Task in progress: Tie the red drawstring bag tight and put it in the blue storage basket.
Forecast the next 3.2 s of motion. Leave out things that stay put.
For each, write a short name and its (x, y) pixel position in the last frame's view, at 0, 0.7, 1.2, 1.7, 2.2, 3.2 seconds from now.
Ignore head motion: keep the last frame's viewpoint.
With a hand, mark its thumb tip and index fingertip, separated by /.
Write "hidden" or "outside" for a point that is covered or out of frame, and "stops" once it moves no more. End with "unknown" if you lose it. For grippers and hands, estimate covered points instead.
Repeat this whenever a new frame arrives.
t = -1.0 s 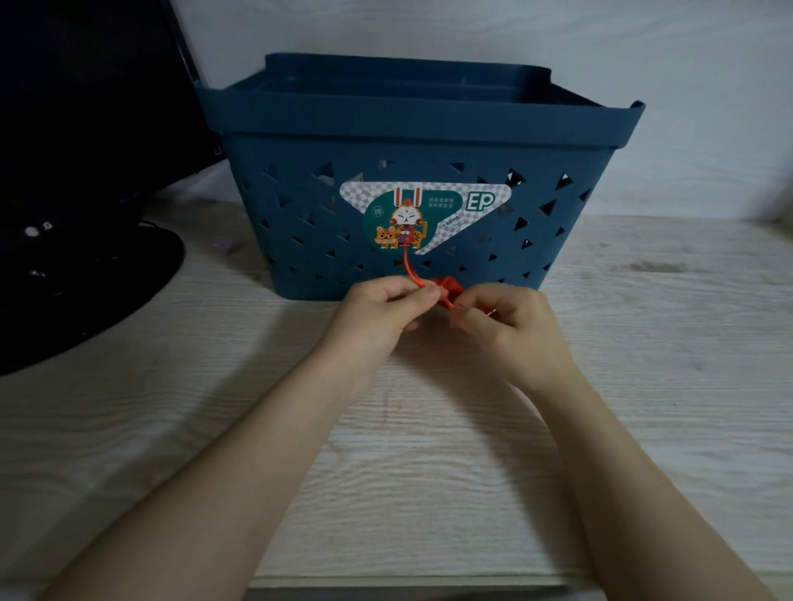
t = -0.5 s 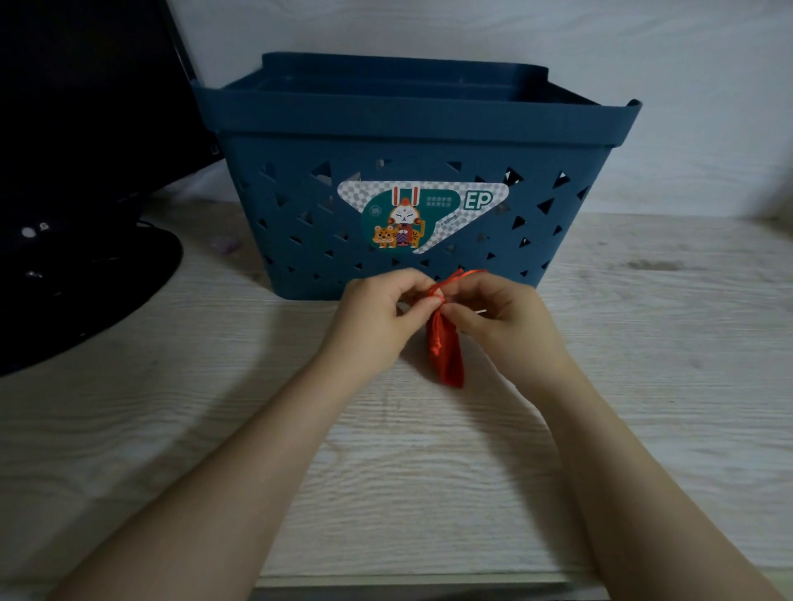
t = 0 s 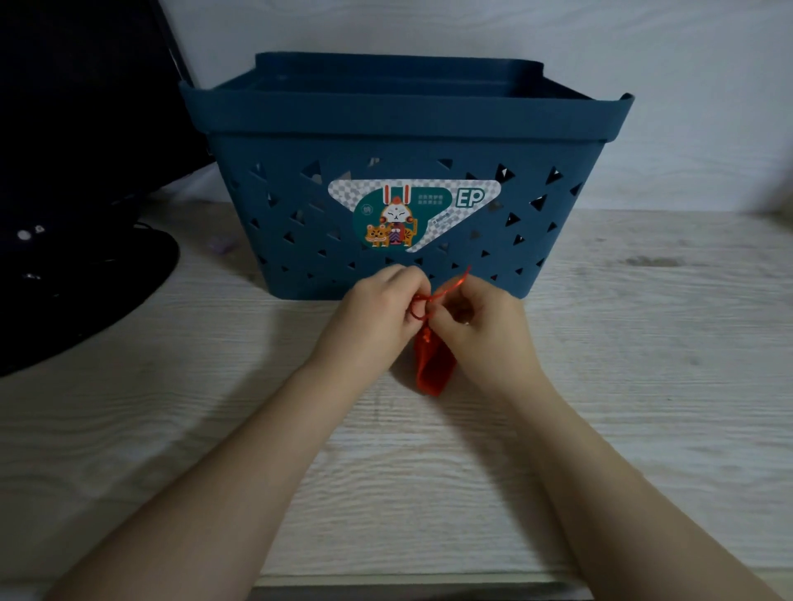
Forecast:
red drawstring bag: (432, 357) (415, 348) (425, 335) (418, 335) (423, 324) (468, 222)
left hand: (414, 305)/(418, 302) (421, 282)/(423, 276) (424, 289)/(425, 298) (414, 262)/(410, 296) (403, 254)/(426, 288) (413, 197)/(393, 184)
right hand: (430, 307)/(430, 311) (429, 293)/(427, 295) (455, 284)/(455, 302) (428, 285)/(435, 323) (449, 270)/(440, 300) (505, 191)/(508, 191)

